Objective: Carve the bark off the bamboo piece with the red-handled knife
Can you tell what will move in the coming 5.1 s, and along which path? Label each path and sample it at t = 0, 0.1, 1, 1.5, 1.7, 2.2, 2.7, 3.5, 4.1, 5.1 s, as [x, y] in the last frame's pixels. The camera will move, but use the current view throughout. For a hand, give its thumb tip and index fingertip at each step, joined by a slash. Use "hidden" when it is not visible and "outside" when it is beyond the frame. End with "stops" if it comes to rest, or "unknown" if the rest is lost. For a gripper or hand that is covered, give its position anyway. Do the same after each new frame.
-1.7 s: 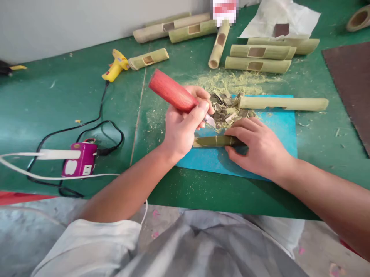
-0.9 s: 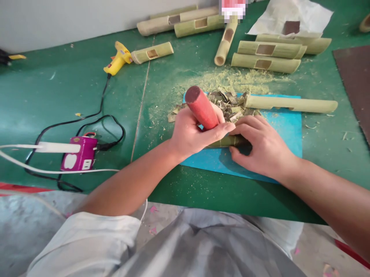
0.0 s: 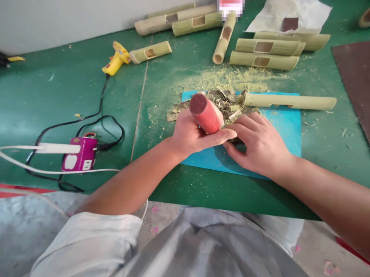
red-handled carving knife: [209, 119] [208, 116] [202, 112] [205, 112] [203, 114] [190, 113] [202, 125] [203, 119] [206, 111] [197, 103]
dark green bamboo piece with bark: [227, 139] [226, 139] [225, 136] [225, 137] [225, 136] [222, 135] [225, 140] [224, 139] [223, 138] [219, 137]
left hand: [238, 146]/[217, 134] [239, 147]/[211, 134] [233, 121]/[217, 130] [238, 126]/[218, 130] [232, 122]/[218, 129] [221, 109]/[216, 113] [227, 121]/[219, 129] [236, 121]/[218, 126] [234, 115]/[221, 121] [224, 93]/[215, 117]

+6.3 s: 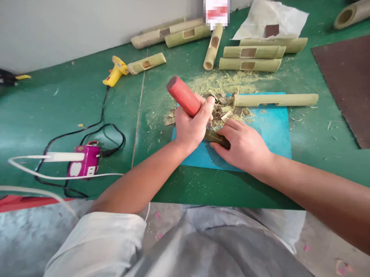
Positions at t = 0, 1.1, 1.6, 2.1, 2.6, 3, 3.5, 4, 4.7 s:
red-handled carving knife: [189, 102] [194, 102] [198, 110] [187, 107] [198, 108] [197, 118] [191, 104] [191, 113] [185, 107]
left hand: [214, 95]/[207, 117] [219, 98]/[211, 120] [222, 108]/[211, 125] [215, 108]/[204, 127] [221, 106]/[210, 125] [220, 114]/[205, 130] [215, 101]/[208, 121] [212, 108]/[207, 118] [207, 99]/[203, 120]

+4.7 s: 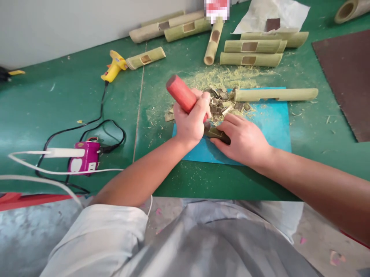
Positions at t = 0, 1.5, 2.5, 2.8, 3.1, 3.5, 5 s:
red-handled carving knife: [187, 100] [190, 98] [195, 106] [193, 111] [194, 115] [197, 105] [195, 107]
left hand: [209, 92]/[204, 114] [213, 90]/[206, 112] [220, 104]/[210, 119] [216, 105]/[210, 117] [216, 108]/[211, 119] [218, 102]/[212, 115] [217, 99]/[210, 116]

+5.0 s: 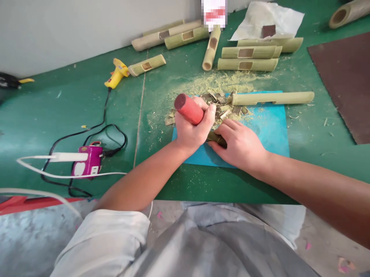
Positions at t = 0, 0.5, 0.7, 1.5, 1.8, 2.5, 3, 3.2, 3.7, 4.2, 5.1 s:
red-handled carving knife: [193, 112] [201, 116] [196, 117] [193, 111] [199, 115] [200, 110] [185, 103] [189, 103] [203, 114] [190, 102] [190, 101]
left hand: [213, 105]/[207, 120] [224, 111]/[211, 123] [222, 109]/[205, 127] [219, 107]/[208, 123] [223, 117]/[211, 126] [221, 105]/[209, 122] [206, 94]/[198, 117] [215, 92]/[205, 114] [224, 108]/[211, 123] [218, 91]/[208, 113] [214, 89]/[205, 112]

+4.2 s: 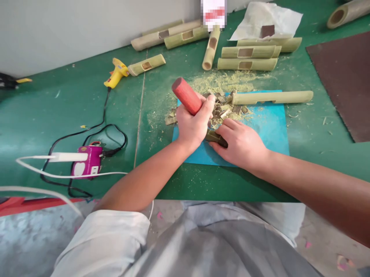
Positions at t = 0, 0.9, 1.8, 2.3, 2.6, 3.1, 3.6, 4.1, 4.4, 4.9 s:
red-handled carving knife: [191, 101] [191, 100] [186, 95] [192, 105] [197, 106] [193, 101] [191, 105] [193, 109] [199, 113] [186, 104]
left hand: [219, 90]/[208, 112] [214, 89]/[206, 111] [210, 91]/[199, 116] [218, 96]/[209, 117] [217, 102]/[211, 118] [218, 102]/[204, 122] [218, 97]/[208, 118] [218, 101]/[209, 119] [218, 106]/[209, 124] [210, 94]/[203, 115]

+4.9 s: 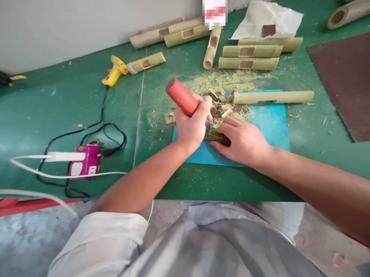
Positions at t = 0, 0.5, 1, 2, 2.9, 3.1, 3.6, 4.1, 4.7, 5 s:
red-handled carving knife: [187, 102] [193, 104] [199, 104] [201, 105] [185, 132] [185, 133] [184, 135] [198, 129] [189, 117] [187, 108]
dark green bamboo piece with bark: [214, 135] [215, 136] [216, 138] [216, 137] [223, 133] [222, 130] [225, 131] [225, 135] [219, 135] [215, 135]
left hand: [212, 93]/[204, 114] [216, 99]/[209, 119] [224, 101]/[208, 123] [222, 102]/[209, 119] [219, 127]/[205, 132] unknown
right hand: [215, 141]/[220, 140] [215, 141]/[220, 140] [214, 141]/[221, 141] [215, 140]/[219, 140] [220, 136]/[219, 129] [222, 134]/[223, 127] [223, 135]/[220, 128] [225, 138]/[220, 135] [219, 140]/[219, 136] [220, 140]/[218, 136]

